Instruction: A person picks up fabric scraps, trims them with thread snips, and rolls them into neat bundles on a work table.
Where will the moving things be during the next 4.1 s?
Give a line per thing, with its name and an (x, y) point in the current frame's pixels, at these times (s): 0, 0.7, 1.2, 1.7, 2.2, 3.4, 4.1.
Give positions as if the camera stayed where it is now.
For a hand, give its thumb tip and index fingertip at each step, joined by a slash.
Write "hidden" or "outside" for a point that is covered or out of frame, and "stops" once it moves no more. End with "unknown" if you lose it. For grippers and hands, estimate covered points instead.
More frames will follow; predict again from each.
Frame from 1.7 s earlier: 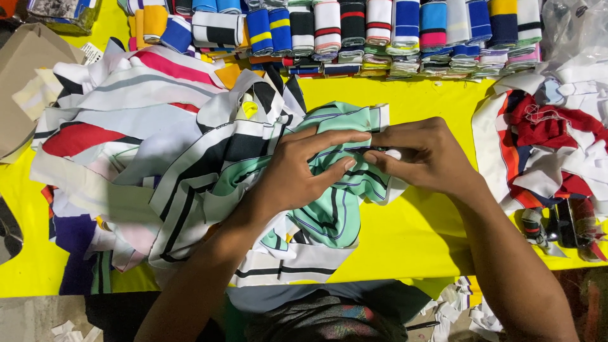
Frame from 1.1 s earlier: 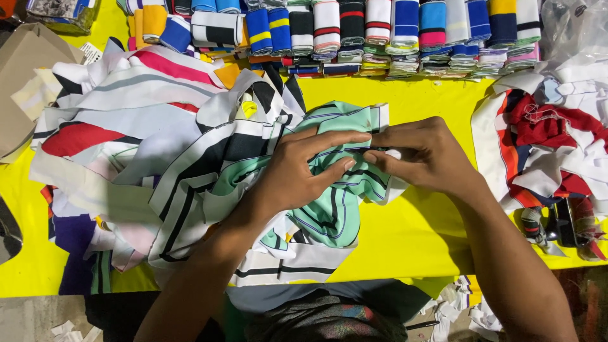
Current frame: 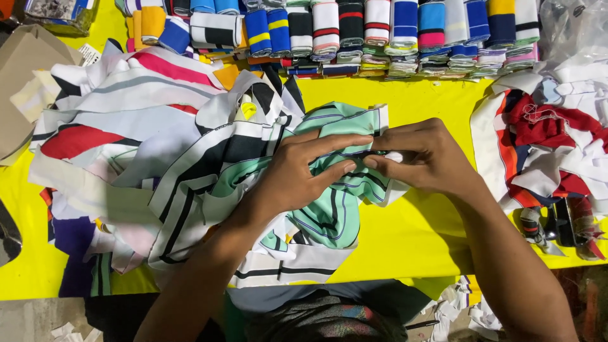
left hand: (353, 162)/(371, 137) (353, 163)/(372, 136) (352, 162)/(371, 133) (349, 164)/(368, 136) (355, 163)/(372, 126) (342, 151)/(329, 147) (325, 140)/(314, 131)

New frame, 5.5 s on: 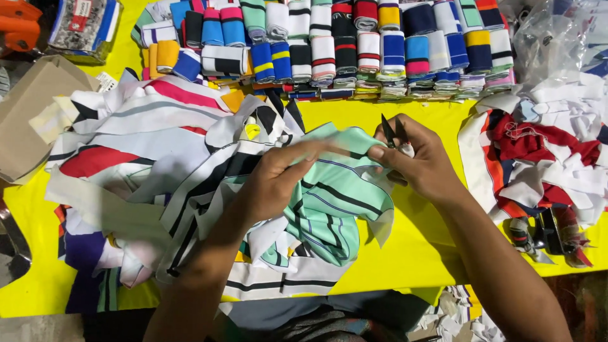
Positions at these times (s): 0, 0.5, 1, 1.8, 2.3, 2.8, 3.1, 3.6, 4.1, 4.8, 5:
thread snips: (395, 137) (392, 135) (385, 126) (370, 158) (363, 166) (363, 164) (366, 162) stops
left hand: (315, 157)/(335, 155) (327, 161)/(335, 160) (338, 167)/(339, 156) (334, 166)/(341, 157) (334, 162)/(343, 150) (332, 157)/(342, 146) (334, 160)/(340, 149) (326, 159)/(338, 151) (333, 158)/(339, 153) stops
right hand: (374, 151)/(374, 144) (375, 147)/(376, 135) (368, 136)/(366, 118) (374, 163)/(356, 157) (365, 173)/(354, 164) (368, 174)/(356, 165) (368, 173)/(357, 163) (366, 173)/(357, 164) (366, 171)/(358, 163) (365, 167)/(355, 159) (365, 166)/(355, 159)

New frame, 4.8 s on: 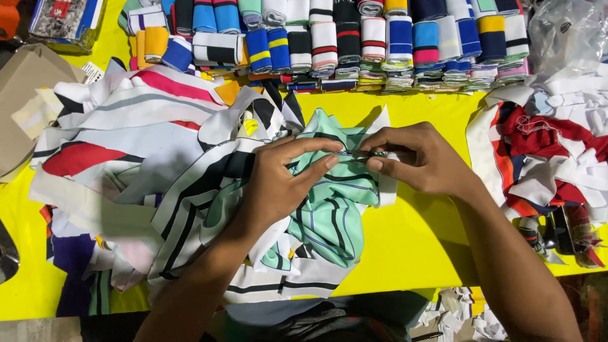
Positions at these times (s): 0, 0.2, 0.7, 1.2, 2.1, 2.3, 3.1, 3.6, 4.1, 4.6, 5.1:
thread snips: (369, 154) (369, 154) (366, 154) (363, 157) (364, 157) (363, 157) (362, 158) (360, 159) stops
left hand: (334, 156)/(342, 146) (336, 156)/(342, 142) (340, 161)/(347, 143) (343, 164)/(349, 145) stops
right hand: (369, 163)/(357, 154) (368, 162)/(357, 154) (362, 161)/(348, 152) (356, 162)/(341, 153) (356, 161)/(340, 150) (356, 160)/(340, 149) (356, 160)/(341, 149) (354, 162)/(339, 150) stops

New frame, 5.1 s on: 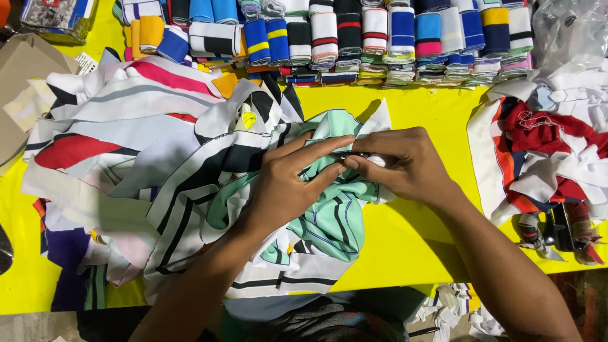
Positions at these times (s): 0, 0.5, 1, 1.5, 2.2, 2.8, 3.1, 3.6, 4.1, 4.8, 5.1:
left hand: (343, 161)/(353, 137) (343, 161)/(354, 136) (343, 162)/(354, 134) (323, 150)/(337, 128) (332, 149)/(334, 142) (331, 150)/(337, 145) (329, 150)/(337, 147) (332, 150)/(340, 139) (336, 150)/(340, 134) stops

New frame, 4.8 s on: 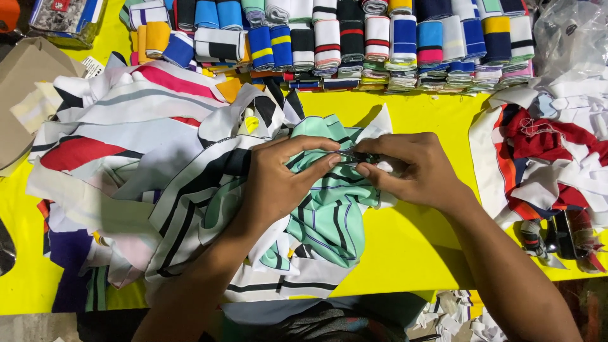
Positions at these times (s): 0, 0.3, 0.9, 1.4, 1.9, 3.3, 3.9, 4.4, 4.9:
left hand: (339, 156)/(340, 145) (341, 157)/(342, 143) (340, 159)/(344, 142) (343, 162)/(348, 143) (343, 166)/(351, 150) (345, 169)/(353, 151) (346, 170)/(353, 151) (347, 169)/(353, 147) (335, 160)/(341, 154)

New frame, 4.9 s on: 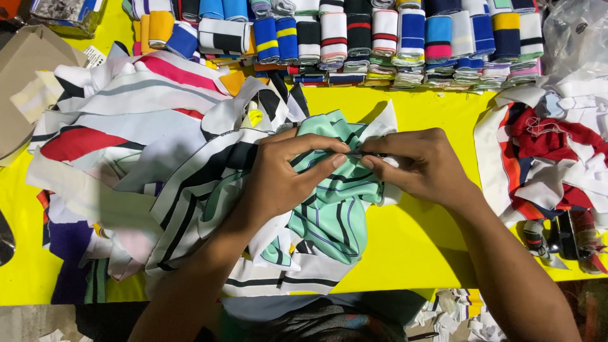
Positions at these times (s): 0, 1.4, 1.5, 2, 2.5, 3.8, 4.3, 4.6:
left hand: (341, 156)/(346, 149) (346, 162)/(350, 147) (346, 162)/(350, 147) (348, 163)/(352, 147) (348, 166)/(353, 150) stops

